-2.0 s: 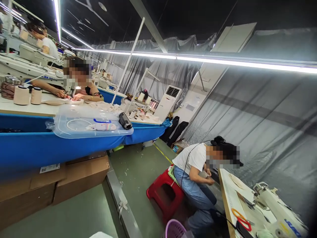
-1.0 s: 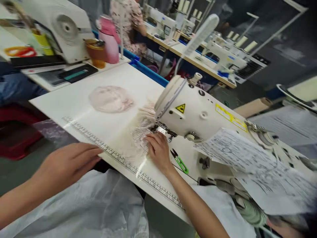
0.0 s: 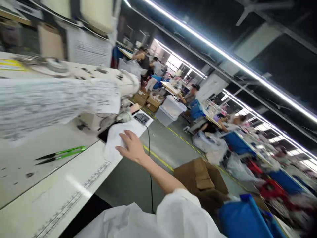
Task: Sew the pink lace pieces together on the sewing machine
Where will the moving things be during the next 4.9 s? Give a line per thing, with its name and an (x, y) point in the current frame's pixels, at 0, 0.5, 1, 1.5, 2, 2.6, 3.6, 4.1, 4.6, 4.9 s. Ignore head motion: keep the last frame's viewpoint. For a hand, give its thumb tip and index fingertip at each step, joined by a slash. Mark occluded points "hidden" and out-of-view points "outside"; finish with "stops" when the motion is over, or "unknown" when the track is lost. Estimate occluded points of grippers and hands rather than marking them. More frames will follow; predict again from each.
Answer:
right hand: (116, 147)/(120, 136) (109, 139)/(115, 128) (68, 168)/(48, 173) outside outside outside outside outside outside outside

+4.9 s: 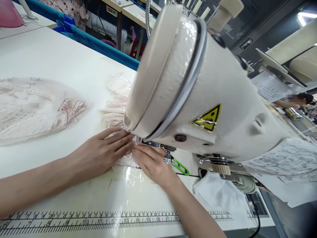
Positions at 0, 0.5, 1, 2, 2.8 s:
left hand: (113, 148)/(133, 144) (112, 148)/(132, 146) (113, 151)/(134, 144) (112, 150)/(132, 143) (120, 152)/(131, 141)

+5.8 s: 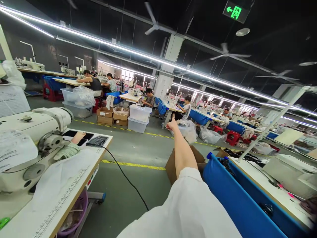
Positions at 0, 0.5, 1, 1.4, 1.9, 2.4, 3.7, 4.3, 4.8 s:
right hand: (167, 119)/(168, 119) (82, 162)/(81, 161) unknown

